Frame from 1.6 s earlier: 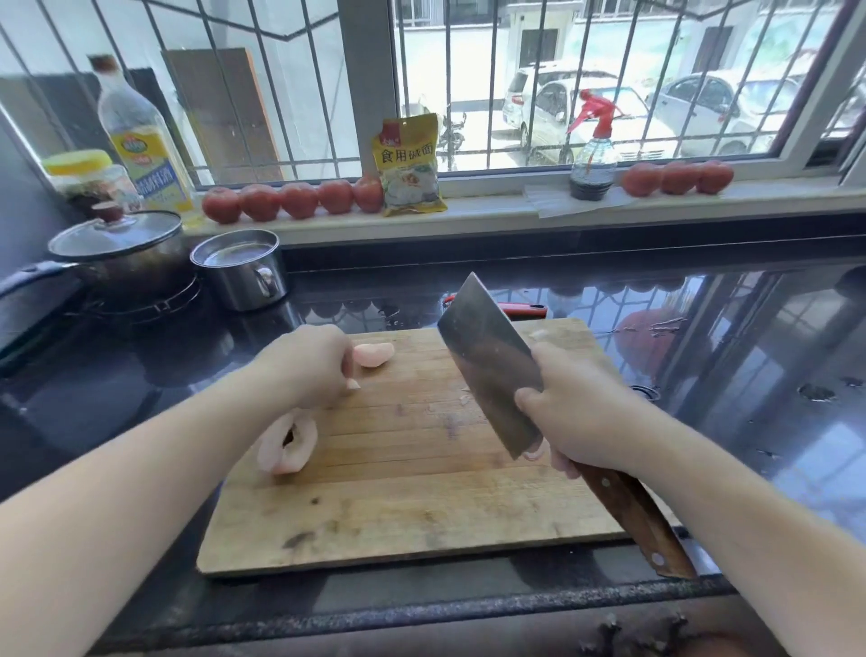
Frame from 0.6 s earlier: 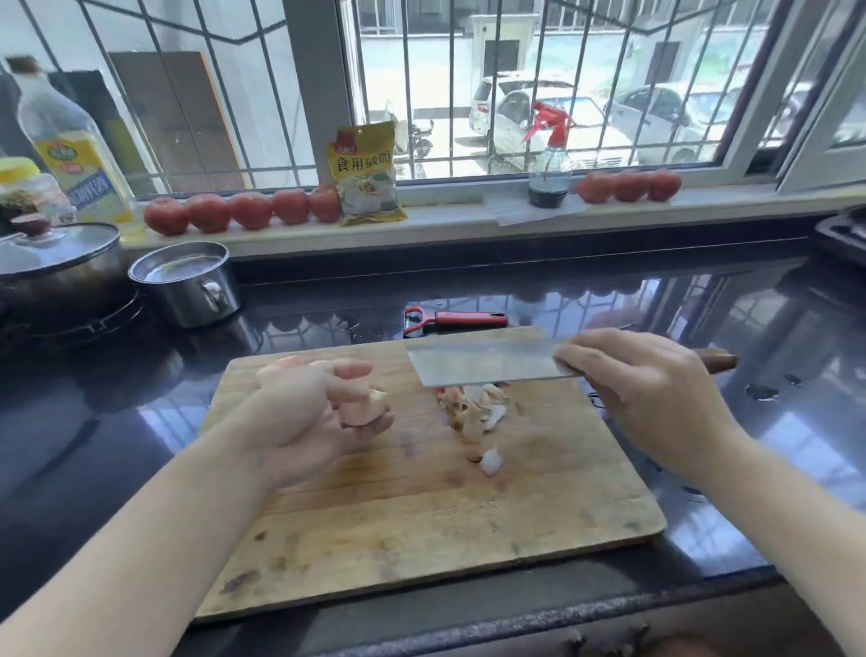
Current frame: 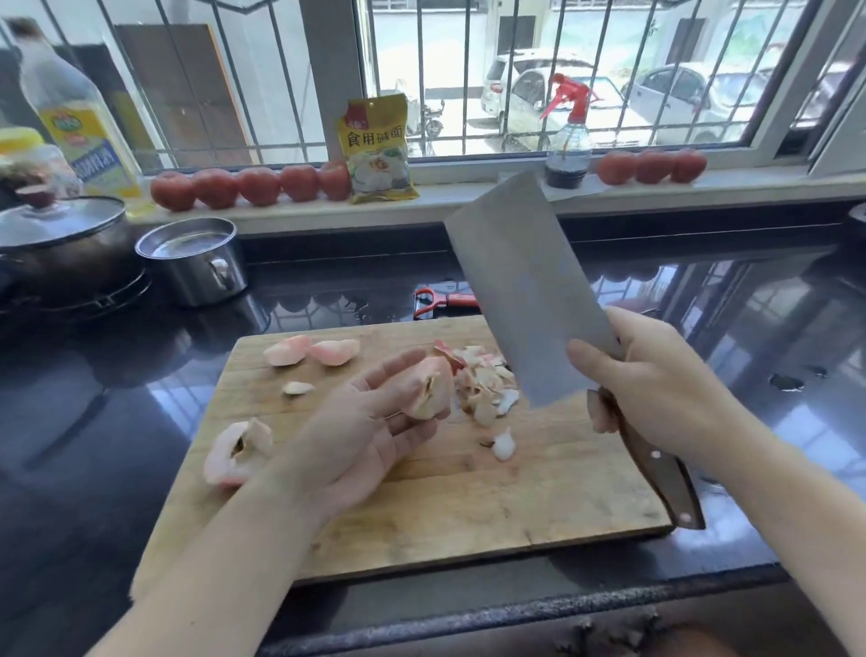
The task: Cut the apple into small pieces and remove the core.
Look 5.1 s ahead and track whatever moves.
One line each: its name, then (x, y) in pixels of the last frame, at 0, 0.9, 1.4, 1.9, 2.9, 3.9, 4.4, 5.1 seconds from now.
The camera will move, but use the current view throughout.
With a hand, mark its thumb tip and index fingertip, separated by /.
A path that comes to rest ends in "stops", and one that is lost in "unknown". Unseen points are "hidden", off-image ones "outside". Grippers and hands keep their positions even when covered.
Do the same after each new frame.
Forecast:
cleaver with wooden handle: (562, 339) (521, 380) (516, 381) (552, 358) (520, 414) (527, 412) (524, 415) (528, 401)
left hand: (425, 380)/(433, 357) (453, 406)/(432, 352) (439, 393)/(442, 364) (419, 384)/(420, 362) (424, 395)/(423, 358) (448, 405)/(439, 350) (446, 409)/(439, 361) (453, 416)/(446, 366)
right hand: (573, 343)/(572, 356) (525, 369)/(507, 374) (519, 369)/(495, 370) (550, 338)/(533, 344) (517, 390)/(491, 399) (524, 388)/(502, 395) (522, 388)/(498, 393) (526, 376)/(503, 379)

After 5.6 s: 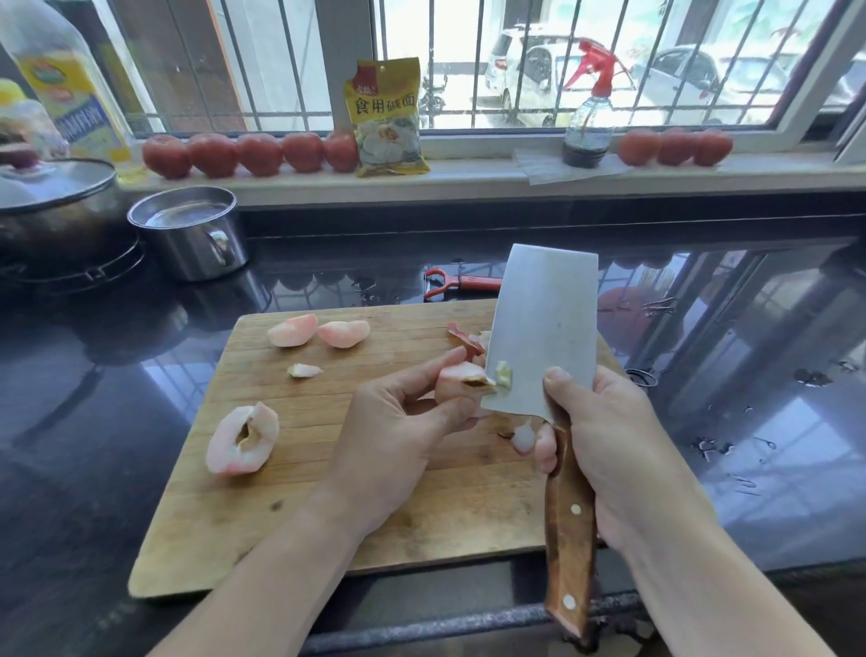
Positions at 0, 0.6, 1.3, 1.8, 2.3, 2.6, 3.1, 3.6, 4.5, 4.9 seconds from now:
cleaver with wooden handle: (552, 393) (550, 380) (559, 322) (612, 335) (569, 398) (572, 396) (570, 386) (563, 382) (563, 400) (562, 392)
peeled apple wedge: (464, 383) (447, 378) (508, 339) (469, 345) (471, 356) (478, 366) (478, 381) (470, 390) (482, 400) (474, 412)
left hand: (477, 408)/(467, 354) (447, 386)/(469, 359) (505, 335)/(504, 322) (472, 332)/(473, 322) (481, 360)/(471, 320) (464, 345)/(476, 332) (455, 356)/(506, 371) (452, 371)/(506, 369) (472, 374)/(516, 415) (461, 399)/(485, 393)
right hand: (552, 365)/(526, 368) (550, 356)/(529, 362) (565, 320)/(565, 336) (613, 312)/(589, 313) (566, 371)/(539, 371) (568, 368)/(542, 365) (568, 356)/(544, 357) (565, 371)/(540, 368) (565, 381)/(545, 384) (561, 368)/(544, 369)

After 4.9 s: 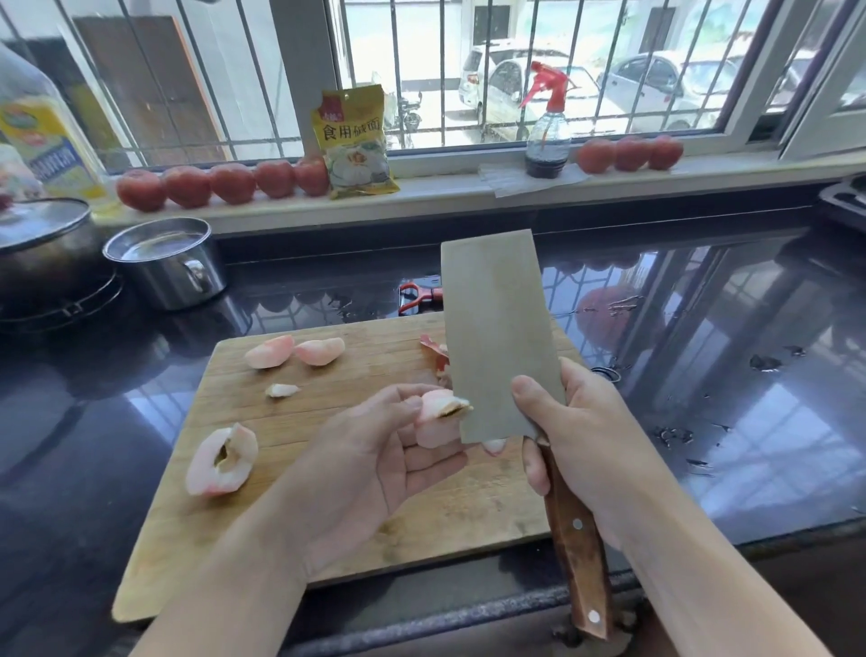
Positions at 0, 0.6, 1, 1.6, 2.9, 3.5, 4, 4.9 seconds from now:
cleaver with wooden handle: (520, 393) (519, 398) (527, 398) (539, 393) (535, 395) (537, 387) (547, 381) (534, 363)
peeled apple wedge: (441, 417) (445, 428) (453, 421) (462, 398) (458, 395) (464, 396) (481, 426) (461, 411)
left hand: (426, 406)/(452, 399) (445, 445)/(456, 402) (461, 433)/(454, 394) (474, 407)/(454, 381) (461, 392)/(440, 389) (472, 395)/(443, 390) (485, 428)/(476, 408) (466, 411)/(467, 374)
right hand: (518, 370)/(502, 372) (517, 372)/(499, 371) (524, 370)/(504, 370) (537, 366)/(521, 368) (539, 378)/(526, 377) (538, 372)/(528, 370) (547, 373)/(531, 374) (537, 365)/(520, 364)

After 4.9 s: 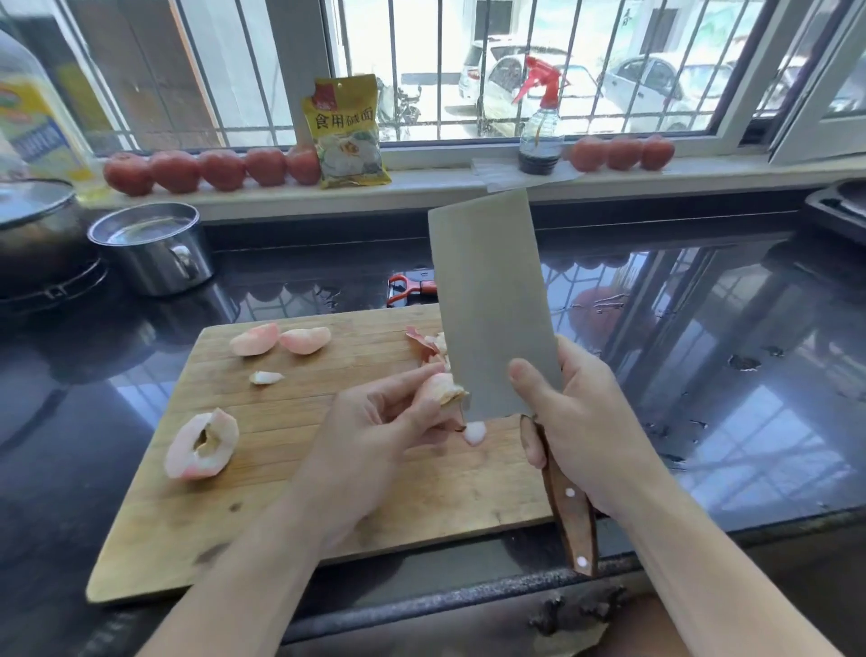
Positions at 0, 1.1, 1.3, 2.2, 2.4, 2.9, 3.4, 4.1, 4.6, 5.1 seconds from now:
cleaver with wooden handle: (514, 355) (487, 374) (486, 381) (477, 374) (471, 374) (495, 369) (540, 323) (567, 320) (563, 332) (478, 343)
peeled apple wedge: (441, 401) (412, 395) (410, 397) (396, 381) (388, 379) (398, 396) (400, 374) (424, 338) (417, 339) (312, 360)
left hand: (445, 400)/(449, 364) (396, 382)/(430, 378) (393, 381)/(427, 378) (376, 368)/(407, 365) (371, 367)/(405, 360) (379, 359)/(412, 372) (416, 357)/(428, 352) (463, 323)/(446, 339) (420, 328)/(445, 313) (320, 363)/(338, 342)
right hand: (517, 357)/(500, 356) (488, 363)/(469, 365) (483, 367)/(468, 373) (472, 355)/(455, 359) (465, 355)/(448, 358) (490, 351)/(475, 353) (546, 319)/(541, 330) (571, 315)/(565, 324) (566, 323)/(560, 333) (479, 339)/(467, 338)

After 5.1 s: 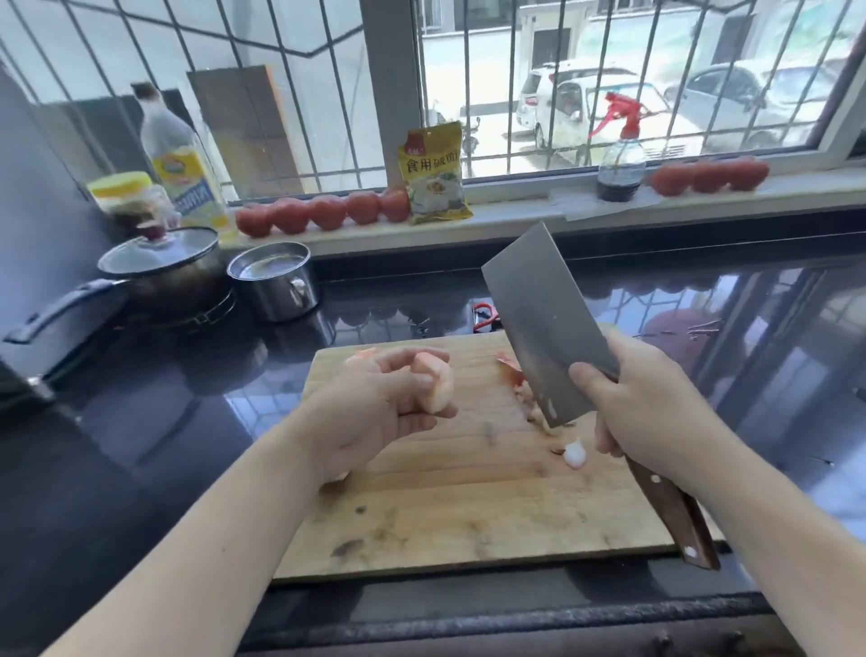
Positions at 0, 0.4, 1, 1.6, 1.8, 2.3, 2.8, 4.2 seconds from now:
cleaver with wooden handle: (582, 368) (562, 373) (666, 379) (628, 391) (606, 389) (660, 375) (603, 385) (607, 435)
peeled apple wedge: (432, 381) (373, 365) (506, 369) (389, 390) (378, 388) stops
peeled apple half with core: (333, 446) (333, 446) (333, 446) (333, 446) (333, 446) (333, 446) (333, 446) (498, 450)
left hand: (432, 384)/(447, 365) (390, 371)/(391, 360) (513, 371)/(512, 354) (391, 377)/(402, 370) (374, 368)/(395, 374) (528, 384)/(509, 408) (334, 409)/(329, 373) (494, 430)/(494, 430)
right hand: (583, 365)/(570, 364) (559, 371)/(557, 374) (665, 368)/(647, 366) (623, 374)/(608, 371) (602, 374)/(586, 371) (658, 363)/(647, 368) (600, 377)/(586, 375) (607, 421)/(593, 431)

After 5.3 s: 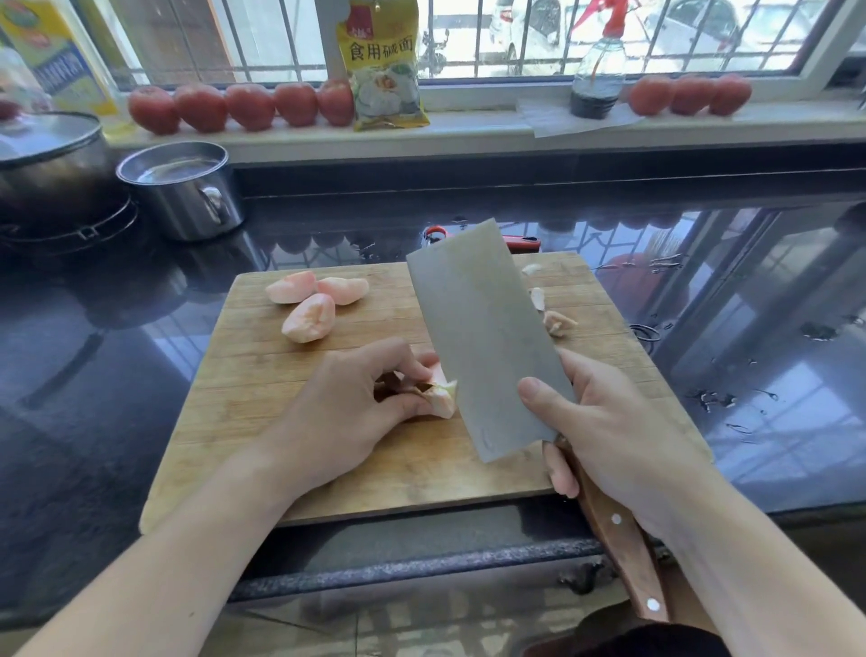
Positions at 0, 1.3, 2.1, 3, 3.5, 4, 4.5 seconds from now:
cleaver with wooden handle: (524, 389) (535, 397) (532, 388) (538, 374) (548, 375) (571, 363) (528, 347)
peeled apple half with core: (433, 390) (441, 382) (442, 375) (446, 375) (444, 370) (435, 365) (430, 364)
left hand: (433, 406)/(426, 390) (427, 399)/(427, 376) (442, 393)/(429, 387) (431, 385)/(430, 380) (432, 379)/(428, 373) (425, 369)/(424, 326) (430, 368)/(423, 354)
right hand: (521, 370)/(500, 364) (527, 369)/(504, 369) (527, 358)/(505, 362) (525, 350)/(508, 352) (537, 341)/(517, 345) (559, 330)/(535, 343) (517, 322)/(501, 324)

